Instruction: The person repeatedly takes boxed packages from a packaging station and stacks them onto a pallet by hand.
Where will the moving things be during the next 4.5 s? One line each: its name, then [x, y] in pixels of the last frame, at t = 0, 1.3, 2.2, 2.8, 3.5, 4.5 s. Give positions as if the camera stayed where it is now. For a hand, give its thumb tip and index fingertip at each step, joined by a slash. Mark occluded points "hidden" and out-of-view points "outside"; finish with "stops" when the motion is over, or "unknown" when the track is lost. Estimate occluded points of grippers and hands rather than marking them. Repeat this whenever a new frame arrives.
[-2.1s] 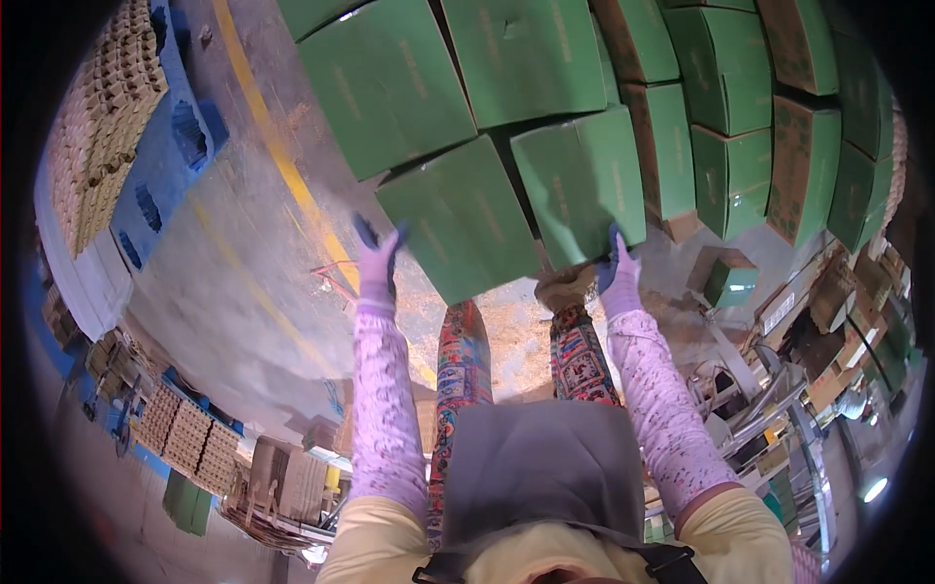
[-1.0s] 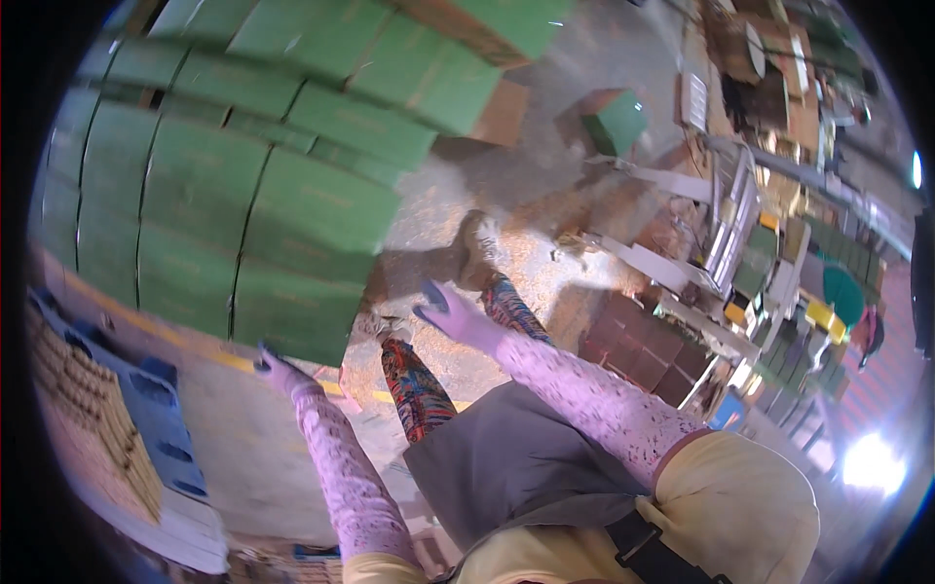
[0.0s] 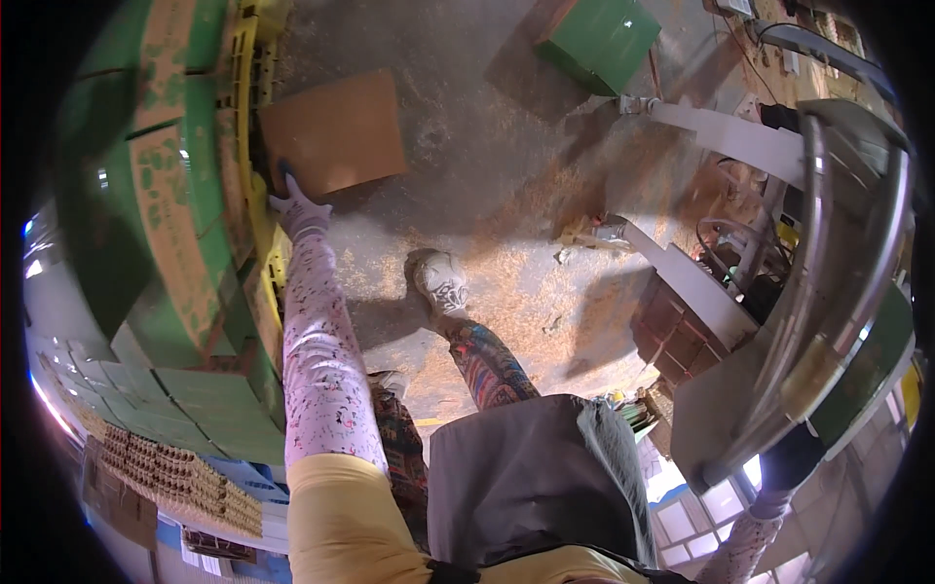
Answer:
green carton: [333, 131] [200, 427] [90, 432] [67, 383] stops
green carton: [855, 365] [179, 470] hidden hidden hidden hidden
left hand: [327, 202]/[286, 173] [203, 458]/[208, 442] [107, 456]/[104, 445] [77, 405]/[79, 395] [106, 453]/[89, 426] [242, 544]/[203, 472]
right hand: [805, 437]/[805, 407] [263, 507]/[258, 482] unknown

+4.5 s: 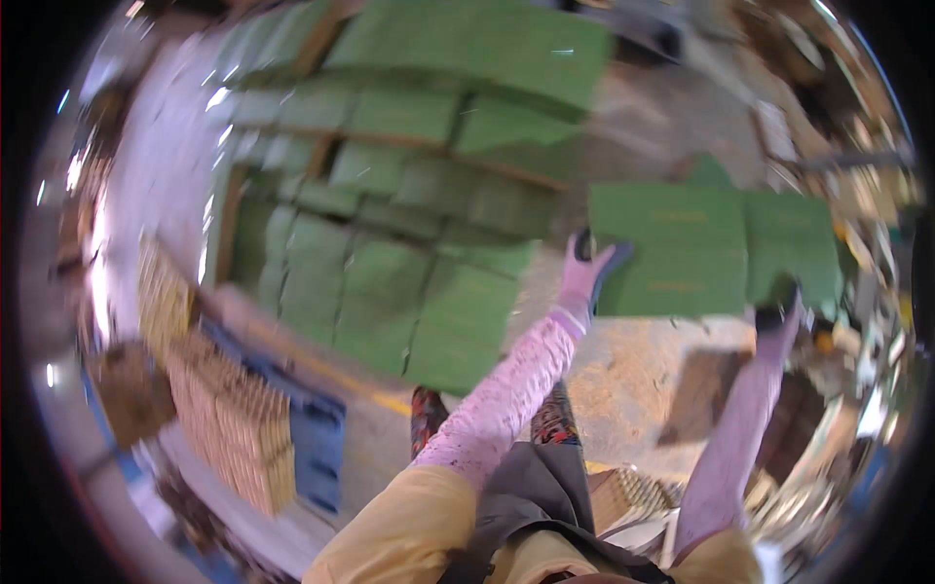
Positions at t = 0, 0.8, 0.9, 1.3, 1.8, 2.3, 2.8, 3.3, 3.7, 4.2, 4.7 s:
green carton: [668, 248] [229, 267] stops
green carton: [792, 251] [252, 197] stops
green carton: hidden hidden hidden [810, 253] [802, 247] [421, 383] [260, 296] [275, 282] stops
green carton: hidden hidden hidden hidden [838, 278] [533, 285] [290, 208] [298, 205] stops
green carton: hidden hidden hidden hidden hidden hidden hidden hidden [840, 280] [840, 280] [806, 250]
green carton: hidden hidden hidden hidden hidden hidden hidden hidden hidden [860, 303] [831, 283]
left hand: [615, 251]/[600, 234] [248, 297]/[247, 305] [249, 308]/[248, 311] [588, 284]/[572, 248] [781, 233]/[761, 204] [380, 419]/[385, 411] [251, 329]/[260, 320] [297, 320]/[291, 322] [544, 328]/[535, 313] [761, 248]/[743, 233] [788, 239]/[758, 223]
right hand: [800, 295]/[789, 284] [293, 242]/[287, 229] [320, 298]/[338, 277] [708, 383]/[721, 379] [839, 305]/[829, 297] [535, 341]/[562, 324] [285, 239]/[312, 232] [443, 415]/[462, 399] [686, 404]/[687, 394] [823, 378]/[811, 366] [833, 308]/[820, 300]

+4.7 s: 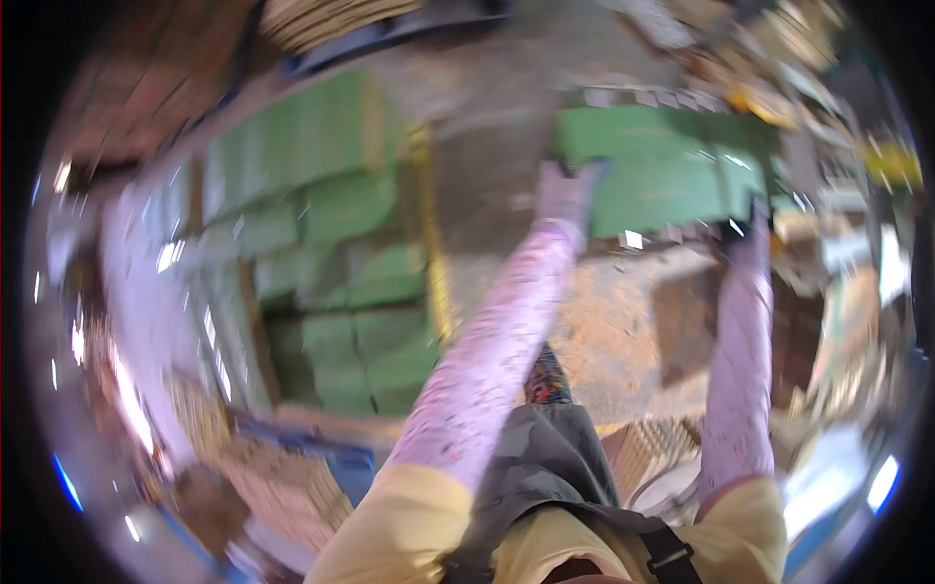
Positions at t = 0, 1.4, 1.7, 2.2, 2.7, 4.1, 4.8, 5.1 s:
green carton: [198, 383] [198, 383] [198, 383] [200, 378] [211, 371] [220, 365] stops
green carton: [190, 331] [190, 331] [190, 331] [190, 331] [210, 323] [203, 319] stops
green carton: [636, 168] [315, 388] stops
green carton: [741, 168] [296, 324] stops
left hand: [606, 167]/[574, 164] [341, 399]/[342, 400] [306, 430]/[315, 427] [204, 378]/[203, 384] [211, 372]/[218, 369] [245, 442]/[249, 438] [306, 353]/[309, 331] [529, 204]/[511, 181]
right hand: [755, 198]/[736, 194] [326, 354]/[338, 341] [339, 428]/[345, 410] [217, 365]/[207, 354] [198, 325]/[201, 316] [305, 443]/[309, 429] [476, 458]/[495, 448] [669, 333]/[681, 321]

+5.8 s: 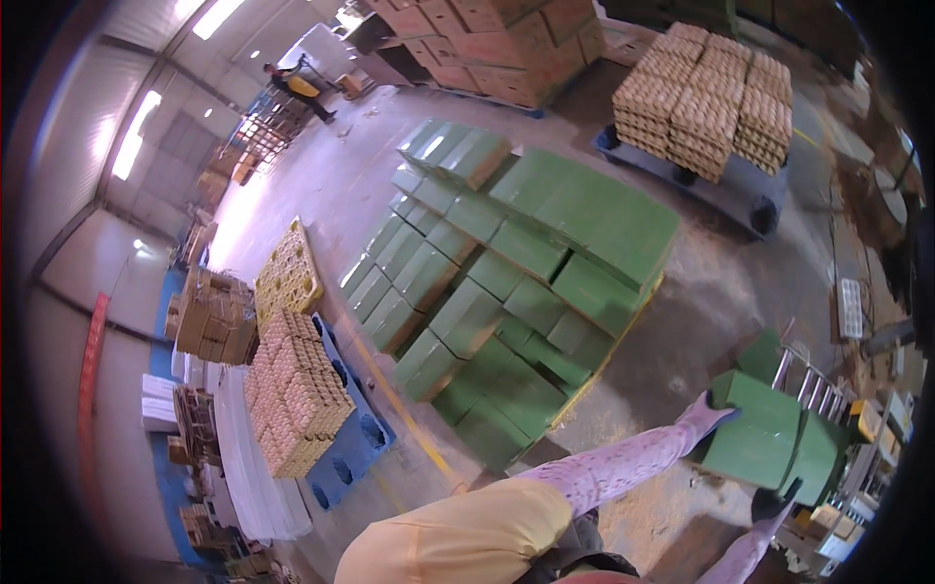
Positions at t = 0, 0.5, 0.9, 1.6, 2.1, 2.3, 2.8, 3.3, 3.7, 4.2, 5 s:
green carton: [752, 428] [543, 479] [416, 459] [417, 431] [455, 397] stops
green carton: [817, 458] [654, 510] [538, 468] [470, 376] [514, 349] [492, 349] stops
left hand: [734, 409]/[716, 390] [519, 453]/[516, 434] [414, 437]/[422, 424] [404, 460]/[412, 457] [452, 418]/[455, 416] [441, 416]/[444, 416] [418, 361]/[403, 348] [414, 367]/[400, 353] [460, 447]/[453, 432] [529, 485]/[528, 469] [480, 481]/[470, 465]
right hand: [793, 484]/[788, 473] [649, 522]/[638, 503] [552, 489]/[543, 466] [490, 411]/[490, 415] [525, 386]/[536, 382] [504, 385]/[515, 387] [473, 420]/[484, 430] [464, 420]/[482, 432] [520, 460]/[530, 465] [636, 568]/[627, 576] [646, 569]/[634, 569]

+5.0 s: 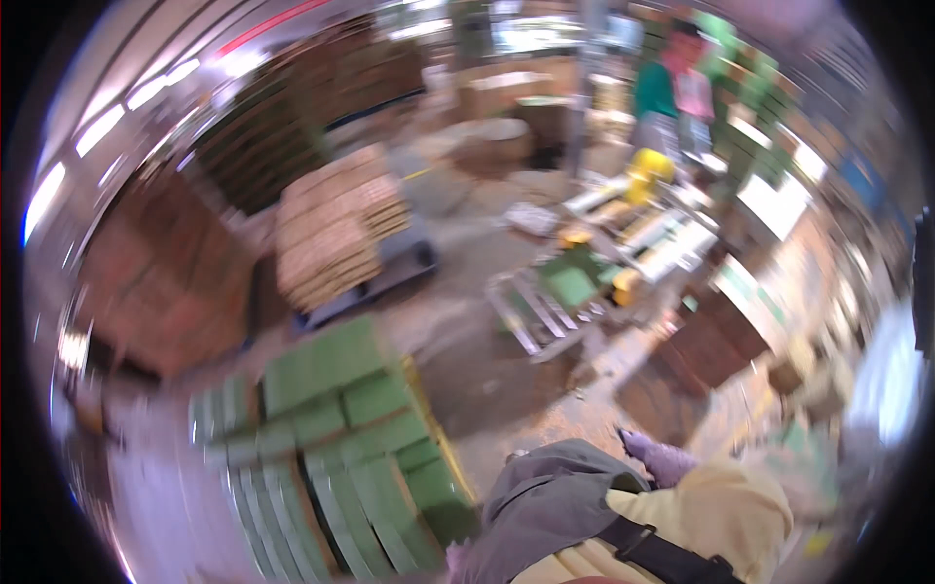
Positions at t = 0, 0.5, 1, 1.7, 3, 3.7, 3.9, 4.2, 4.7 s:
green carton: [573, 274] [573, 274] [573, 274] [530, 306] [453, 518] [449, 524] stops
green carton: hidden hidden [605, 266] [595, 273] [436, 460] [427, 473] stops
green carton: hidden hidden hidden hidden hidden [577, 284] [577, 284] [577, 284] [538, 308]
left hand: [471, 534]/[458, 539] [477, 537]/[465, 543] [473, 474]/[474, 476] [505, 334]/[498, 333] [467, 539]/[469, 538] [513, 545]/[508, 552] [521, 524]/[519, 531] [493, 418]/[487, 421] [493, 309]/[500, 310]
right hand: [621, 433]/[622, 444] [602, 433]/[607, 425] [610, 431]/[620, 429] [609, 280]/[602, 285] [447, 460]/[449, 466] [508, 457]/[516, 468] [589, 398]/[590, 409] [630, 333]/[625, 344] [603, 289]/[593, 295]

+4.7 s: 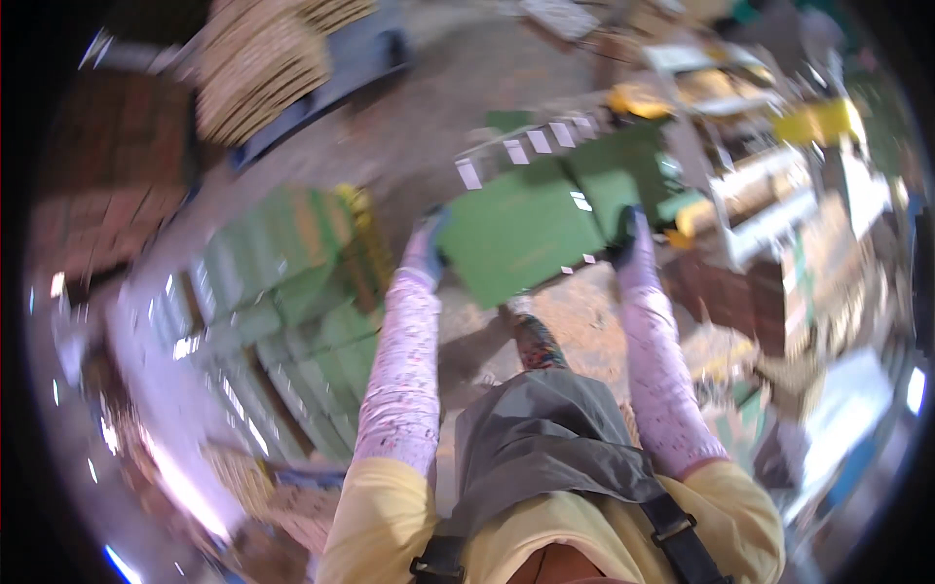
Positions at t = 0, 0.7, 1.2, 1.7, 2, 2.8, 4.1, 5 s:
green carton: [519, 231] [383, 413] [335, 344] [443, 136] [534, 59] [502, 139] [313, 532] [282, 434]
green carton: [625, 175] [601, 248] [611, 276] [665, 328] [633, 323] [622, 306] [288, 472] [219, 361]
green carton: hidden hidden hidden [656, 181] [656, 181] [577, 219] [289, 523] [236, 409]
left hand: [441, 212]/[457, 207] [372, 461]/[387, 430] [404, 436]/[395, 402] [360, 175]/[393, 162] [476, 49]/[482, 40] [445, 125]/[456, 121] [317, 550]/[316, 542] [263, 458]/[267, 452]
right hand: [639, 211]/[619, 204] [622, 269]/[594, 265] [629, 321]/[603, 310] [643, 393]/[653, 377] [623, 373]/[630, 359] [619, 357]/[625, 338] [284, 479]/[283, 464] [203, 360]/[208, 350]

